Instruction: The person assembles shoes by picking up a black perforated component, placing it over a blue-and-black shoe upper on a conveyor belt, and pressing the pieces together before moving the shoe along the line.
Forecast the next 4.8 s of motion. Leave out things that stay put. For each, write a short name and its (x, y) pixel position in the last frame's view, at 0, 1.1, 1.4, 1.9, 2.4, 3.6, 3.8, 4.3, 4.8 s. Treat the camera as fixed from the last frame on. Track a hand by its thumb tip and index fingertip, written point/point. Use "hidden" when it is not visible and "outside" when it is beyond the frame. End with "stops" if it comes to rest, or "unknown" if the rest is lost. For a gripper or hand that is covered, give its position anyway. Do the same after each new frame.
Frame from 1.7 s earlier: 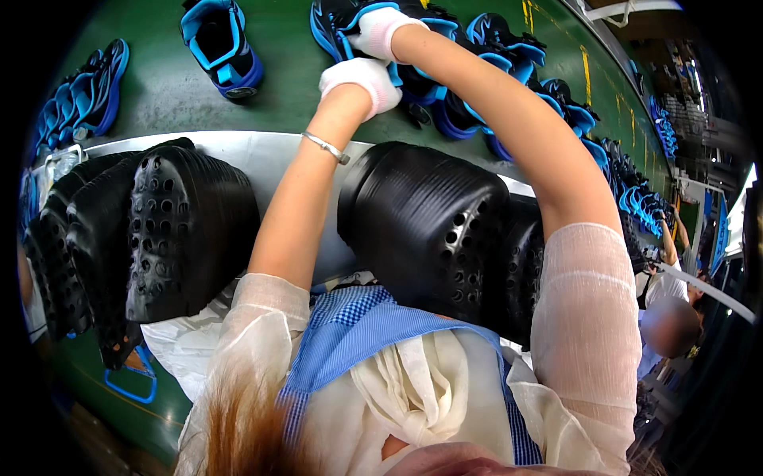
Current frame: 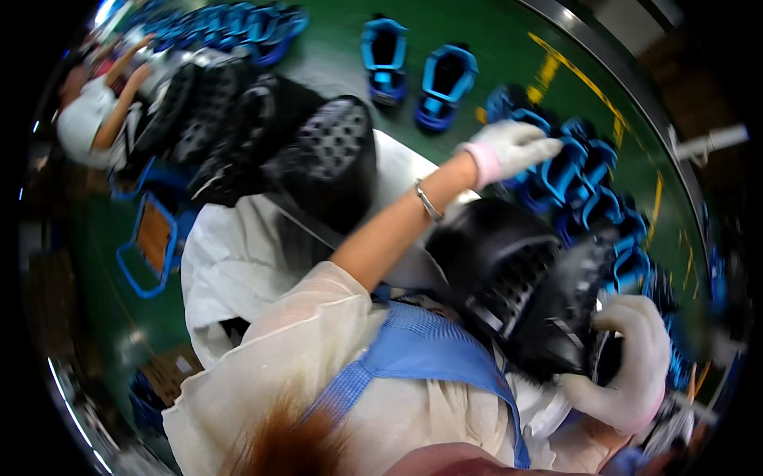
blue-and-black shoe: (520, 131) (463, 122) (469, 110) (457, 116) (470, 107) (449, 98) (451, 95) (428, 96) (428, 96)
blue-and-black shoe: hidden hidden hidden hidden hidden (503, 136) (503, 136) (499, 123) (504, 120)
black perforated insert: (570, 303) (529, 143) (518, 136) (520, 128) hidden hidden hidden hidden hidden
left hand: (558, 157)/(545, 146) (505, 142)/(501, 136) (498, 163)/(499, 151) (506, 169)/(505, 159) (520, 172)/(517, 170) (473, 141)/(465, 130) (451, 122)/(444, 92) (506, 166)/(494, 146) (512, 166)/(500, 153)
right hand: (569, 379)/(602, 321) (549, 170)/(561, 171) (536, 145)/(555, 151) (528, 130)/(553, 137) (509, 122)/(526, 125) (539, 162)/(547, 161) (567, 294)/(579, 275) (532, 384)/(559, 334) (539, 375)/(569, 340)

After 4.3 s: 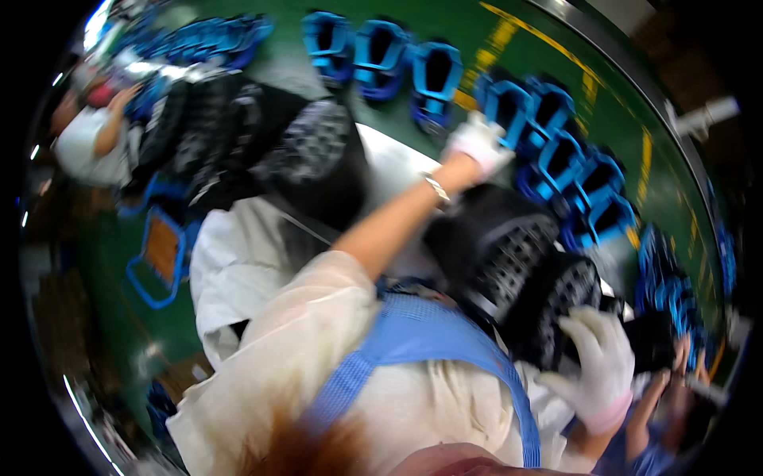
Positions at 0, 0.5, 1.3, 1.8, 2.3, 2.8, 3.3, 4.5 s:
blue-and-black shoe: (501, 109) (506, 107) (470, 88) (470, 88) (470, 88) (471, 88) (465, 88) (426, 85)
blue-and-black shoe: (548, 105) (548, 105) (548, 105) (548, 105) (548, 105) (548, 105) (548, 105) (511, 80)
black perforated insert: (563, 303) (570, 310) (591, 227) (490, 132) (482, 117) (488, 91) hidden hidden
left hand: (510, 153)/(497, 134) (516, 153)/(504, 140) (497, 97)/(487, 85) (493, 99)/(510, 106) (474, 94)/(481, 96) (488, 135)/(482, 123) (486, 137)/(473, 135) (504, 107)/(494, 103)
right hand: (543, 378)/(570, 323) (551, 368)/(580, 330) (588, 309)/(622, 277) (511, 188)/(536, 156) (495, 141)/(522, 138) (505, 97)/(526, 107) (473, 106)/(474, 103) (570, 197)/(578, 187)

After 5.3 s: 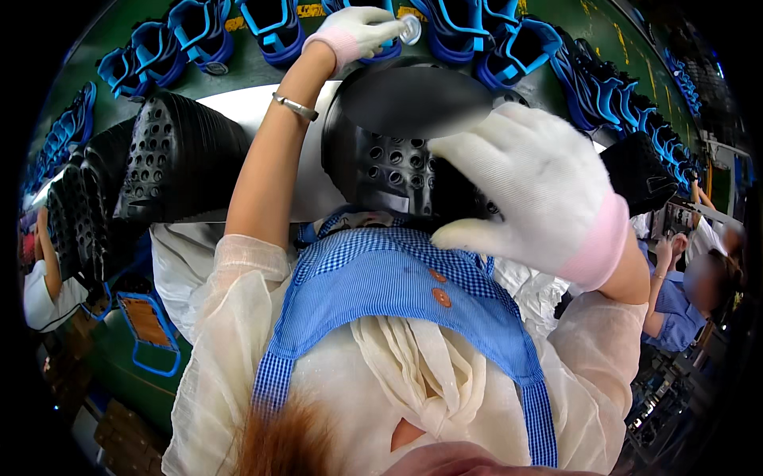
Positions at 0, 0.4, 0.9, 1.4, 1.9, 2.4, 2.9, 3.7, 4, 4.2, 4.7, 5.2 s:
blue-and-black shoe: (370, 30) (362, 27) (362, 27) (362, 27) (333, 1) (325, 4) (317, 9) (288, 16) (261, 15) stops
black perforated insert: (396, 161) (397, 143) (377, 75) (328, 19) outside hidden hidden hidden hidden hidden hidden hidden
black perforated insert: hidden hidden hidden hidden (493, 158) (493, 158) (493, 158) (493, 158) (499, 160) (533, 151) outside (401, 2)
left hand: (400, 26)/(391, 21) (349, 22)/(351, 19) outside outside (374, 37)/(370, 30) (370, 50)/(365, 52) (355, 47)/(349, 51) (297, 24)/(284, 2) (322, 33)/(319, 8) (367, 7)/outside outside (381, 34)/(368, 17)
right hand: (458, 229)/(448, 146) (429, 221)/(420, 167) (455, 190)/(439, 74) (349, 36)/(382, 20) outside (359, 10)/(354, 6) (344, 12)/(333, 5) (504, 263)/(515, 180) (499, 241)/(523, 191) (534, 249)/(569, 156) (380, 29)/outside (433, 16)/(468, 15)

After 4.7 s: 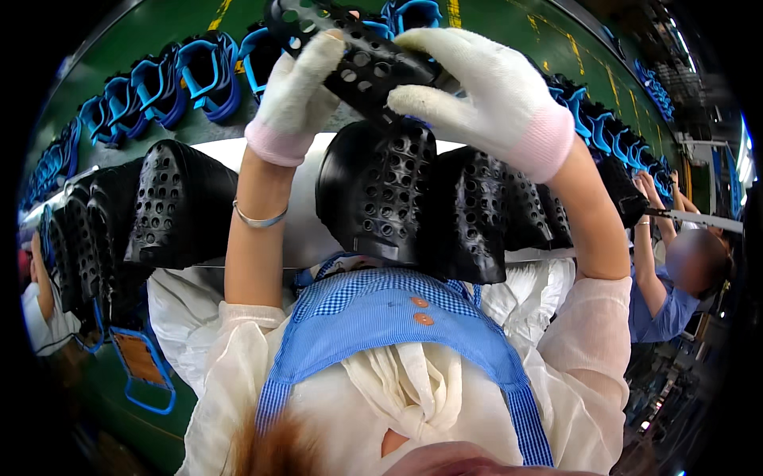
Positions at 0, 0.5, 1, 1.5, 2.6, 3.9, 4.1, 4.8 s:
blue-and-black shoe: (391, 60) (391, 60) (353, 42) (341, 42) (342, 51) (288, 53) stops
blue-and-black shoe: (414, 18) (414, 18) (414, 18) (414, 18) (414, 18) (381, 54) (388, 61) hidden
black perforated insert: (355, 62) (398, 60) (372, 46) hidden hidden hidden hidden hidden
black perforated insert: hidden (416, 192) (416, 192) (416, 192) (416, 192) (416, 192) (423, 182) (420, 121)
left hand: (330, 36)/(359, 23) (379, 91)/(364, 71) (376, 81)/(370, 71) (380, 89)/(370, 82) (374, 89)/(357, 91) (409, 42)/(392, 38) (418, 79)/(400, 72) (374, 17)/(432, 28)
right hand: (392, 101)/(410, 51) (428, 76)/(458, 73) (389, 38)/(415, 38) (369, 61)/(367, 59) (359, 36)/(362, 40) (475, 152)/(477, 122) (459, 280)/(456, 217) (492, 225)/(499, 129)

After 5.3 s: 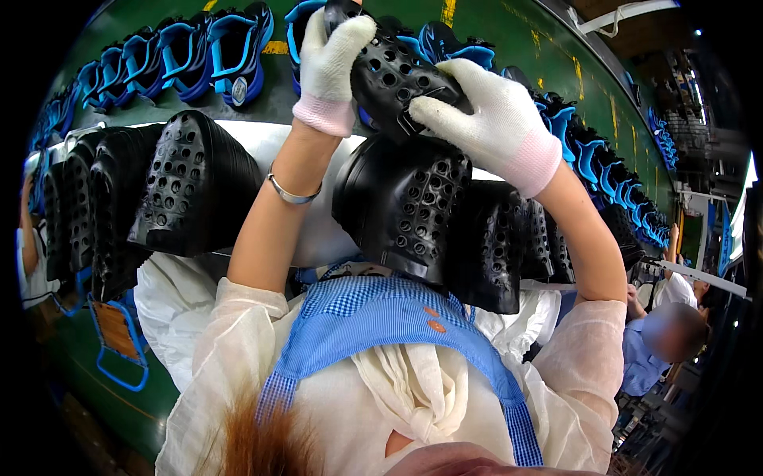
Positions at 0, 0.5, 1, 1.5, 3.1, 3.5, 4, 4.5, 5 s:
blue-and-black shoe: hidden (378, 61) (377, 55) (373, 63) hidden hidden hidden hidden (313, 48)
blue-and-black shoe: (457, 50) (457, 50) (457, 50) (457, 50) hidden hidden hidden hidden (373, 48)
black perforated insert: (393, 74) (418, 80) hidden hidden hidden hidden hidden hidden hidden
black perforated insert: hidden hidden hidden hidden (560, 230) (461, 71) (440, 31) (494, 60) (444, 76)
left hand: (356, 15)/(365, 1) (379, 113)/(380, 91) (416, 102)/(404, 97) (408, 111)/(393, 107) (346, 49)/(361, 41) (414, 71)/(417, 16) (391, 16)/(407, 8) (399, 65)/(399, 56) (385, 83)/(385, 64)
right hand: (414, 112)/(439, 89) (434, 78)/(469, 87) (383, 67)/(403, 68) (392, 71)/(386, 63) (538, 272)/(559, 234) (488, 161)/(489, 120) (477, 110)/(481, 119) (496, 97)/(500, 101) (469, 87)/(483, 97)

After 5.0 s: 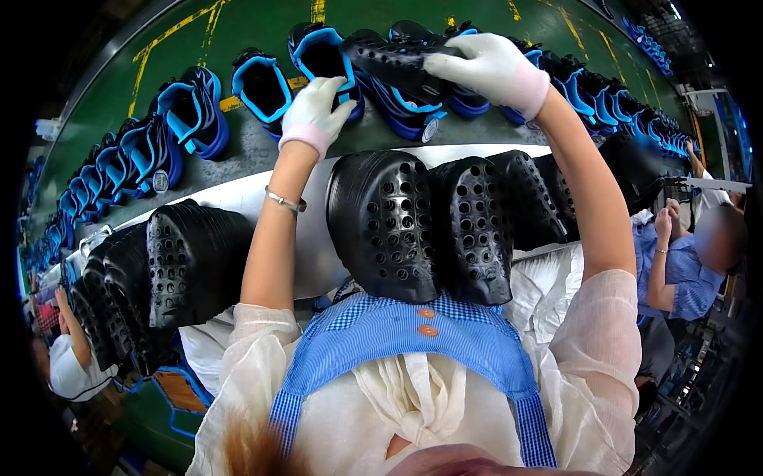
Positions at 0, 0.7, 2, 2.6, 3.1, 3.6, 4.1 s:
blue-and-black shoe: (325, 65) (324, 68) (267, 70) (272, 71) (255, 90) hidden hidden
black perforated insert: (399, 226) (399, 226) hidden hidden (363, 219) (309, 192) (268, 119)
left hand: (353, 94)/(346, 75) (374, 104)/(363, 98) (305, 92)/(295, 94) (308, 92)/(292, 83) (273, 90)/(259, 69) (188, 102)/(291, 73) (168, 86)/(202, 64)
right hand: (426, 65)/(450, 70) (337, 76)/(336, 70) (381, 279)/(387, 234) (407, 272)/(407, 234) (415, 271)/(405, 226) (386, 254)/(358, 192) (277, 151)/(305, 104)

